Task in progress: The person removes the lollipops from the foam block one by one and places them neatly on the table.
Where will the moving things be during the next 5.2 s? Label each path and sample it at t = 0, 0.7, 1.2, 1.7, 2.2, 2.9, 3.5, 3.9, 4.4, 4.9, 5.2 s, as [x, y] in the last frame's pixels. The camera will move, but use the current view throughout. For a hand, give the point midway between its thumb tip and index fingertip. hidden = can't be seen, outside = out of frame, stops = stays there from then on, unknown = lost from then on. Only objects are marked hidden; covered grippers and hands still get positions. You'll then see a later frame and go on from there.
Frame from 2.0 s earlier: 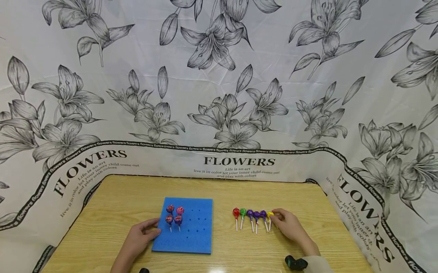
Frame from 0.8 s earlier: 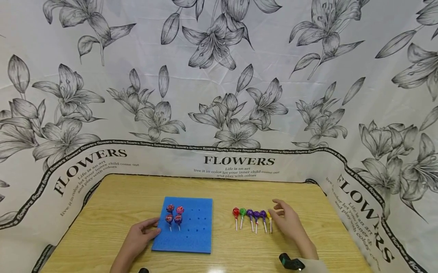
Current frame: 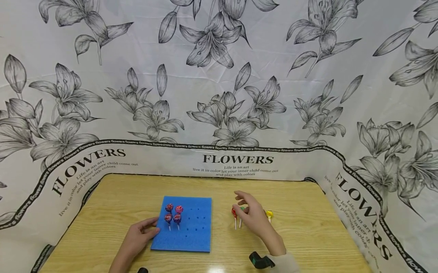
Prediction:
purple lollipop: [177, 220] [177, 220] [177, 220] [177, 220] [178, 219] [177, 219] [177, 219] [179, 216] [195, 217] [217, 222] [230, 219]
right hand: [240, 198] [209, 205] [194, 211] [186, 215] [184, 217] [184, 217] [184, 217] [185, 214] [201, 214] [224, 218] [236, 214]

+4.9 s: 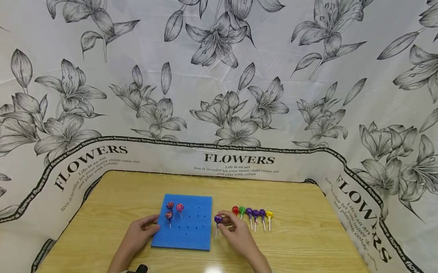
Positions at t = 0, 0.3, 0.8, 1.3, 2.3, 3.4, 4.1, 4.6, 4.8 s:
purple lollipop: [218, 221] [230, 218] [253, 214] [271, 212] [278, 217] stops
right hand: [224, 217] [237, 214] [260, 210] [277, 208] [283, 212] [281, 213] [284, 213] [286, 210] [285, 208]

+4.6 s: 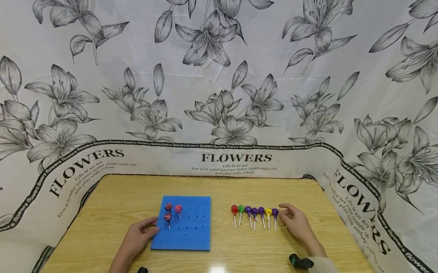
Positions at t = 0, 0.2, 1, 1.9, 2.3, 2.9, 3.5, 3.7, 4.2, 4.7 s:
right hand: [284, 208] [284, 205] [258, 201] [210, 209] [201, 203] [189, 202] [183, 206] [183, 208] [184, 209] [188, 203]

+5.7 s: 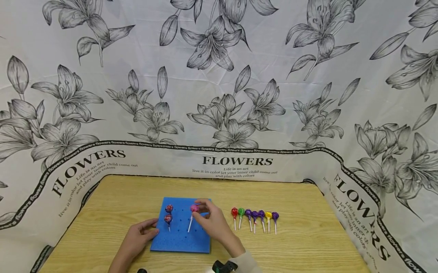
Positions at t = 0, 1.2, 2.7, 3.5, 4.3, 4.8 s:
pink lollipop: [194, 212] [236, 212] [287, 216] [287, 220] [283, 218] [282, 218]
right hand: [200, 207] [241, 208] [290, 210] [293, 214] [288, 213] [287, 213]

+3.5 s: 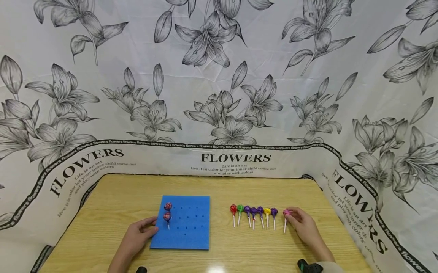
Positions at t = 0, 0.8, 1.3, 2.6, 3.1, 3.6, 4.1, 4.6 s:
right hand: [292, 210] [286, 209] [286, 209] [287, 199] [258, 185] [222, 185] [202, 193] [188, 203]

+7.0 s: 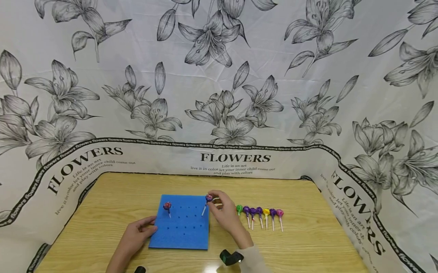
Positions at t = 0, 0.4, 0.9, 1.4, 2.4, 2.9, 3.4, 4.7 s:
purple lollipop: [208, 201] [235, 202] [268, 210] [284, 212] [288, 215] stops
right hand: [214, 197] [241, 198] [272, 205] [288, 208] [292, 212] [291, 212] [292, 208] [208, 200]

